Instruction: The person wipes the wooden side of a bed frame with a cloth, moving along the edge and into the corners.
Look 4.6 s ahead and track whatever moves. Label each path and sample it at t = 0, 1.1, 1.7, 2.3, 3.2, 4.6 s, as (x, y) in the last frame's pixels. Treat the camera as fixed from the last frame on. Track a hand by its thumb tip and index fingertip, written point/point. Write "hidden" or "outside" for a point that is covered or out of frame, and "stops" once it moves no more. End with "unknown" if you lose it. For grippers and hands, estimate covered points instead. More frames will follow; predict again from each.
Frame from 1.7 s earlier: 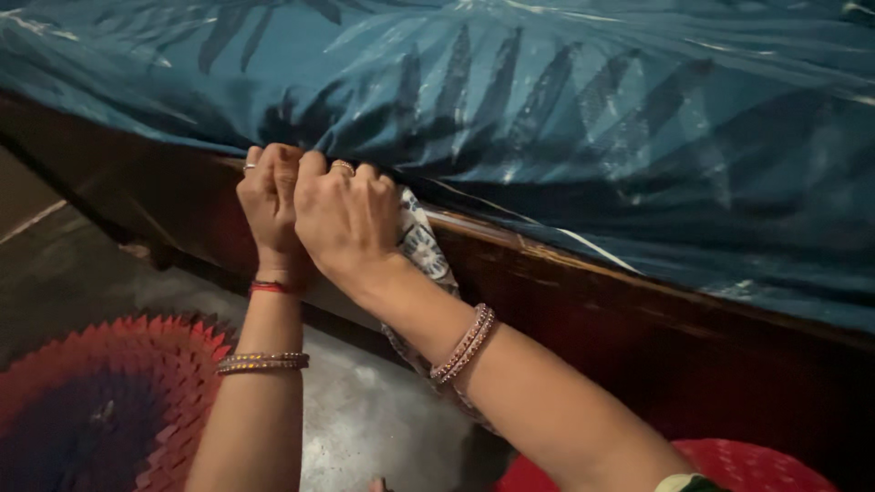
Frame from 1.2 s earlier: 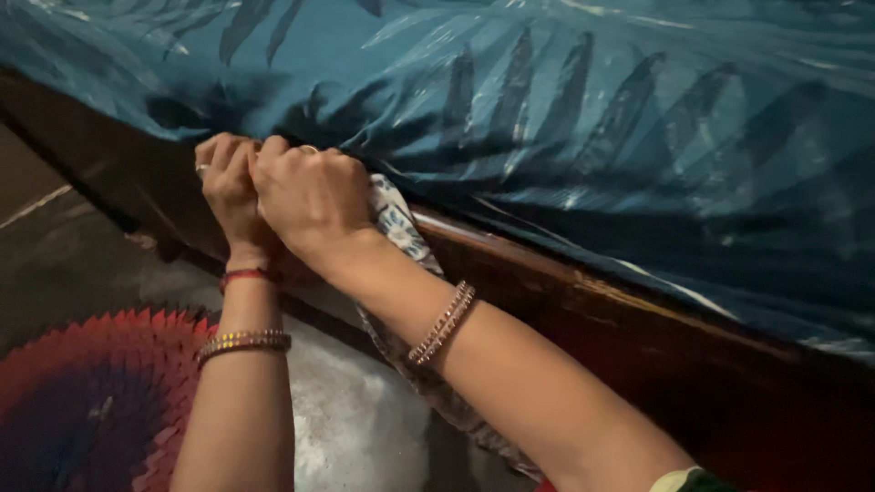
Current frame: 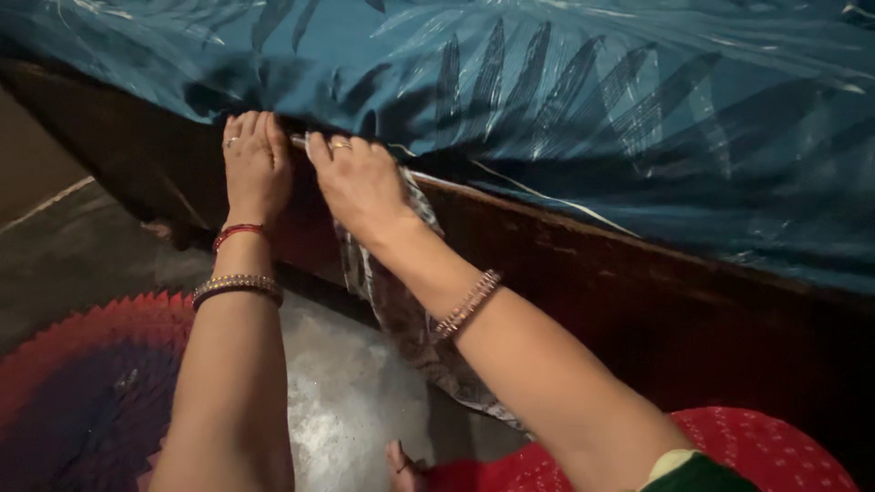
white and blue patterned cloth: (392, 294) (388, 275) (364, 287) (373, 270) (420, 246) (407, 233)
left hand: (275, 122)/(277, 127) (276, 120)/(272, 125) (285, 130)/(283, 141) (298, 120)/(287, 124) (300, 122)/(294, 127) (311, 146)/(307, 137)
right hand: (327, 163)/(318, 134) (323, 157)/(323, 131) (312, 170)/(318, 153) (327, 174)/(325, 142) (355, 154)/(350, 141) (323, 147)/(349, 151)

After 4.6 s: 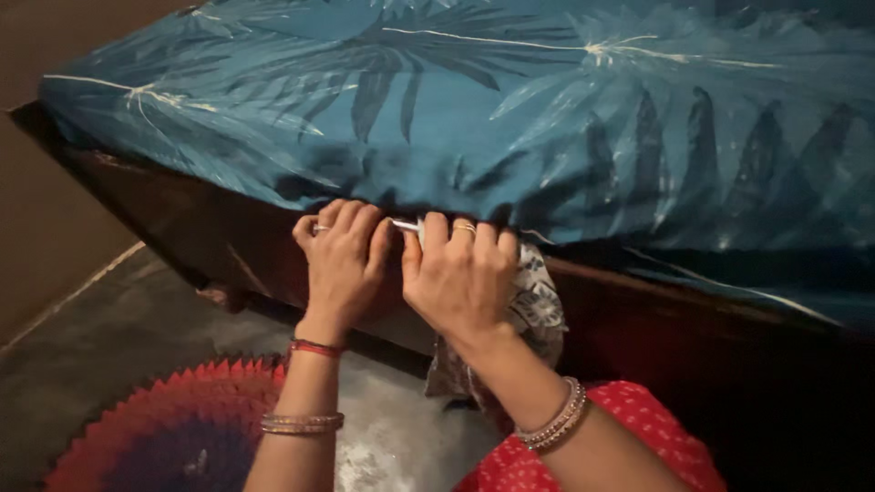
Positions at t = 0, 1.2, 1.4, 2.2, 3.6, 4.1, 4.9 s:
white and blue patterned cloth: (506, 321) (440, 319) (438, 319) (473, 356) (420, 331) (395, 309) (361, 291)
left hand: (389, 225)/(382, 215) (318, 187)/(317, 192) (319, 187)/(316, 178) (317, 192)/(318, 203) (274, 172)/(271, 200) (246, 151)/(248, 185) (258, 178)/(253, 162)
right hand: (408, 231)/(436, 233) (349, 231)/(346, 201) (359, 228)/(347, 197) (427, 250)/(410, 215) (344, 220)/(330, 202) (294, 195)/(300, 196) (257, 188)/(262, 188)

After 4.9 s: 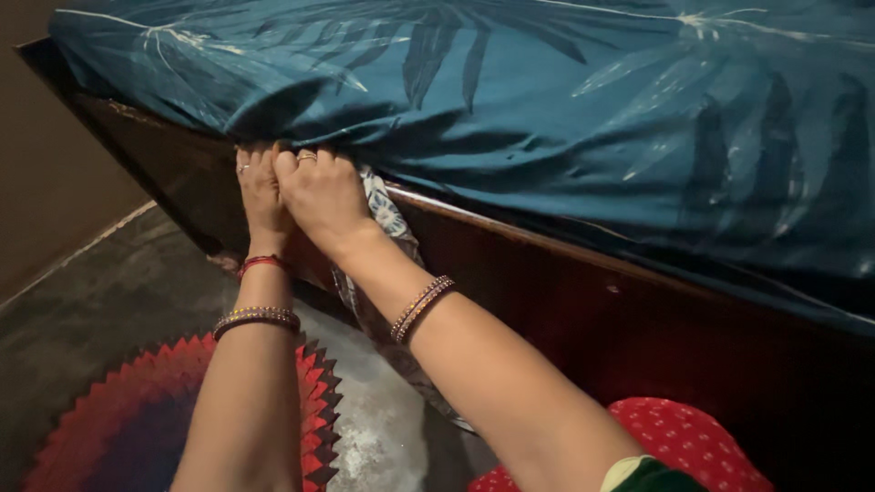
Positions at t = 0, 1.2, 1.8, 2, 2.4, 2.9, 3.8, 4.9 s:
white and blue patterned cloth: (383, 280) (435, 317) (437, 320) (439, 315) (396, 308) (382, 304) (388, 311) (361, 310)
left hand: (289, 160)/(285, 144) (282, 156)/(281, 143) (283, 156)/(286, 153) (284, 158)/(285, 153) (300, 153)/(283, 149) (305, 162)/(288, 137) (290, 149)/(275, 144) (265, 145)/(272, 145)
right hand: (289, 168)/(294, 169) (387, 203)/(392, 210) (386, 200)/(382, 181) (368, 190)/(366, 187) (282, 171)/(268, 135) (305, 173)/(291, 137) (330, 180)/(338, 171) (271, 159)/(277, 158)

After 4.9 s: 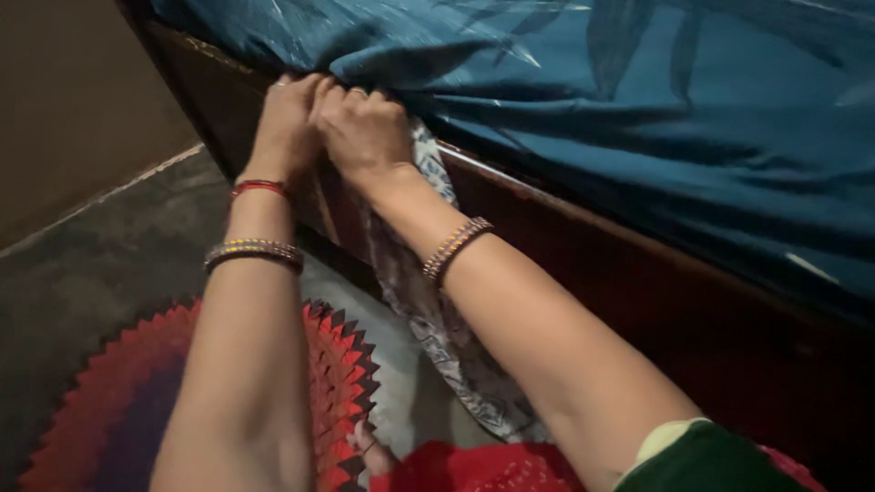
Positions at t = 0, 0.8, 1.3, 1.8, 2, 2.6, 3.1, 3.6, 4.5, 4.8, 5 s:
white and blue patterned cloth: (417, 280) (390, 248) (382, 231) (378, 249) (387, 264) (374, 225) (389, 226) (378, 231) (418, 211) (419, 216) (405, 218)
left hand: (330, 85)/(336, 87) (322, 79)/(316, 59) (319, 89)/(311, 67) (317, 86)/(312, 75) (309, 83)/(306, 71) (306, 72)/(304, 73) (283, 67)/(290, 66) (296, 74)/(290, 84) (294, 49)/(293, 69) (288, 47)/(287, 71) (289, 44)/(284, 73)
right hand: (337, 103)/(343, 103) (325, 96)/(326, 95) (318, 93)/(327, 98) (322, 99)/(326, 96) (337, 114)/(340, 111) (352, 99)/(352, 98) (335, 113)/(332, 110) (284, 74)/(290, 75) (404, 107)/(400, 100) (386, 94)/(383, 94) (359, 84)/(354, 84)

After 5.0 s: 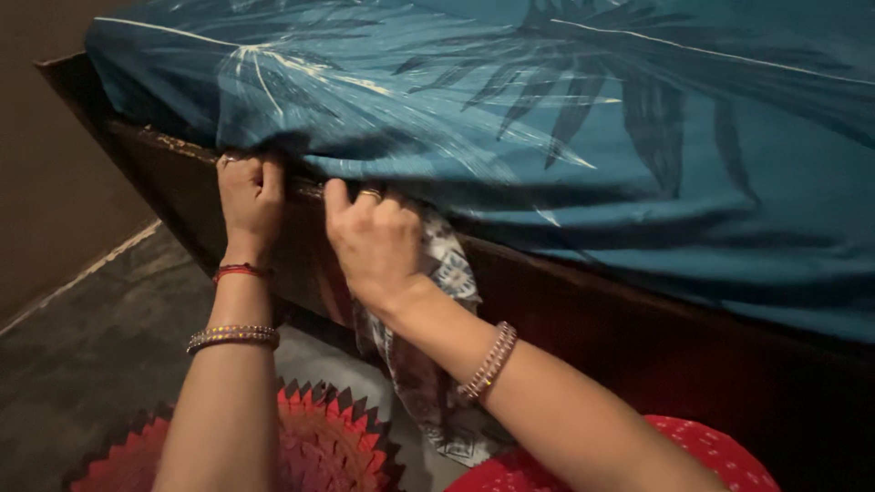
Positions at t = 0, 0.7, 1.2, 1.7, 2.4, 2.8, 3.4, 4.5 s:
white and blue patterned cloth: (413, 335) (384, 343) (416, 349) (422, 348) (399, 350) (399, 352) (355, 362) (315, 330)
left hand: (273, 157)/(268, 184) (274, 170)/(279, 178) (271, 167)/(266, 190) (273, 160)/(264, 189) (273, 141)/(276, 161) (306, 154)/(304, 179) (249, 163)/(249, 174) (243, 151)/(243, 169)
right hand: (355, 202)/(349, 203) (287, 194)/(291, 193) (393, 224)/(380, 209) (365, 219)/(361, 215) (304, 189)/(308, 192) (331, 203)/(336, 204) (253, 190)/(261, 191) (256, 191)/(253, 188)

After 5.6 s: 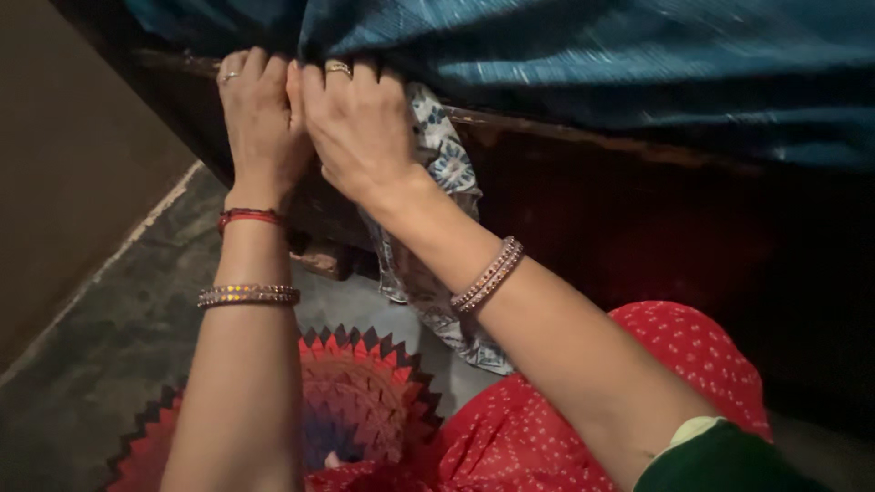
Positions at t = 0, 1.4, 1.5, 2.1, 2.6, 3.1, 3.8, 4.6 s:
white and blue patterned cloth: (431, 225) (383, 247) (387, 250) (376, 233) (343, 236) (289, 236) (286, 236) (283, 217)
left hand: (295, 71)/(293, 85) (207, 64)/(211, 85) (207, 64)/(210, 85) (221, 44)/(219, 54) (112, 61)/(116, 75) (133, 86)/(125, 88) (118, 82)/(117, 76) (112, 83)/(111, 75)
right hand: (325, 111)/(317, 80) (303, 112)/(279, 81) (311, 117)/(280, 78) (277, 105)/(260, 72) (224, 102)/(192, 77) (105, 98)/(103, 85) (136, 100)/(135, 95) (260, 132)/(238, 93)

